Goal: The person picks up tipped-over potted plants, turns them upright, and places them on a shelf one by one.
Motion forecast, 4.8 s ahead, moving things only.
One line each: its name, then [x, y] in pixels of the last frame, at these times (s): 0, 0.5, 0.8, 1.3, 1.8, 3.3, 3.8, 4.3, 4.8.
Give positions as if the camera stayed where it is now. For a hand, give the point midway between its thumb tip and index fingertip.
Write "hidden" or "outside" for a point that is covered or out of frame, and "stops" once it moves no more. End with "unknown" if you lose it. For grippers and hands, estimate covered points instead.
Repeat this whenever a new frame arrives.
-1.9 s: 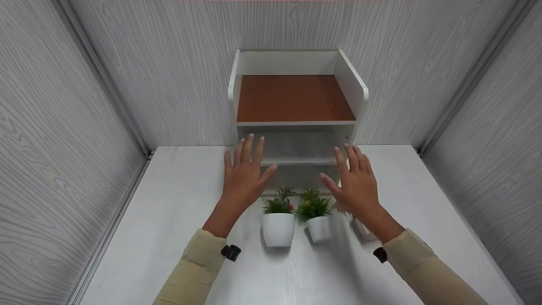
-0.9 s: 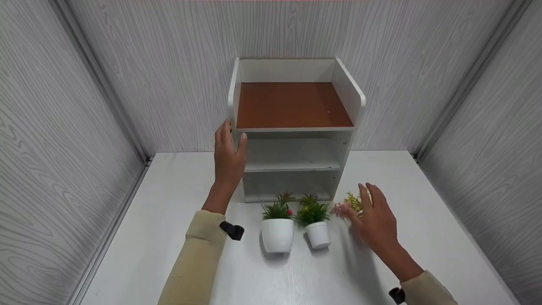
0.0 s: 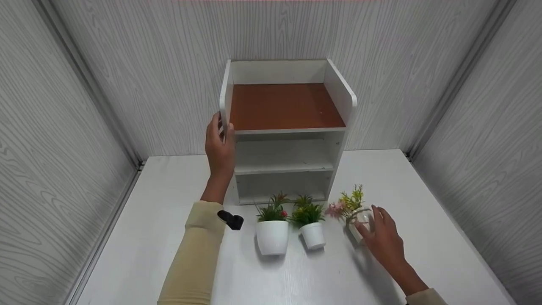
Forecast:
ribbed ceramic pot with pink and yellow flowers: [358, 219] [358, 219] [363, 217] [362, 214] [361, 213] [374, 218] [366, 216] [364, 215] [365, 221]
right hand: [360, 209] [361, 213] [361, 214] [361, 214] [361, 214] [366, 227] [358, 221] [353, 220] [356, 225]

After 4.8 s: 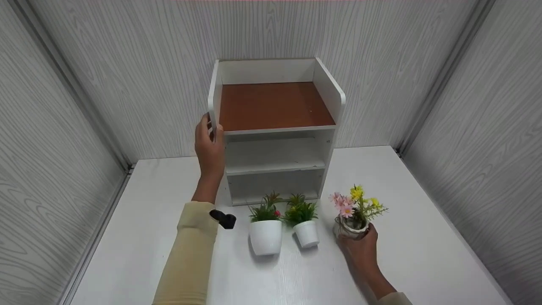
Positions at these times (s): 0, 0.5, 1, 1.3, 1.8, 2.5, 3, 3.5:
ribbed ceramic pot with pink and yellow flowers: [354, 219] [354, 218] [354, 219] [355, 218] [354, 218] [354, 214] [348, 199] [342, 173]
right hand: [348, 222] [350, 219] [350, 215] [349, 215] [349, 216] [349, 211] [343, 194] [337, 171]

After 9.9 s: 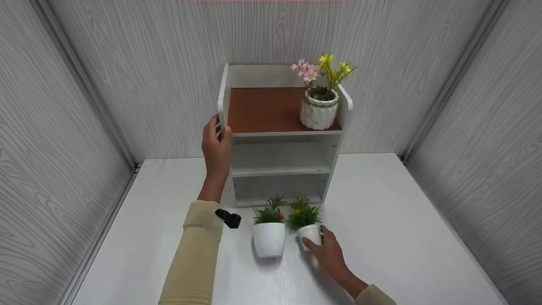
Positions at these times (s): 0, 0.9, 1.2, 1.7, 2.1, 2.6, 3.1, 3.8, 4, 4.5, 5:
small white pot with yellow flowers: [307, 225] [311, 221] [315, 217] [316, 217] [318, 218] stops

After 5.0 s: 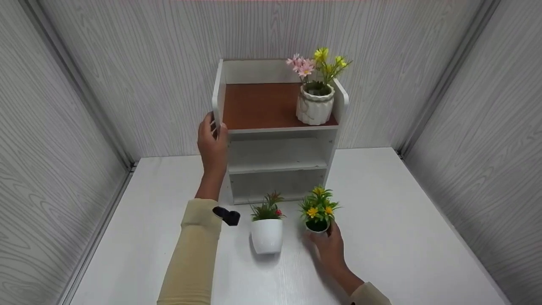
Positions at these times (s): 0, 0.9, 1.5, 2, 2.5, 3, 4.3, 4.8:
small white pot with yellow flowers: [318, 215] [313, 195] [301, 161] [289, 134] [279, 112] [272, 100] [268, 93] [275, 91]
right hand: [314, 218] [305, 197] [294, 166] [284, 139] [274, 118] [269, 107] [265, 96] [274, 96]

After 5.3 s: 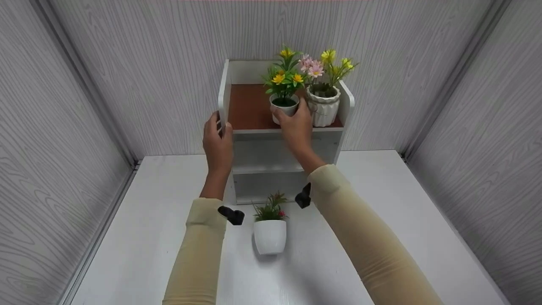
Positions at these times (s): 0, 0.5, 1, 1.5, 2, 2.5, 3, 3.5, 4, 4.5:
right hand: [283, 97] [284, 102] [290, 130] [288, 178] [280, 207] [276, 220] [274, 224] [276, 221] [279, 223] [279, 227]

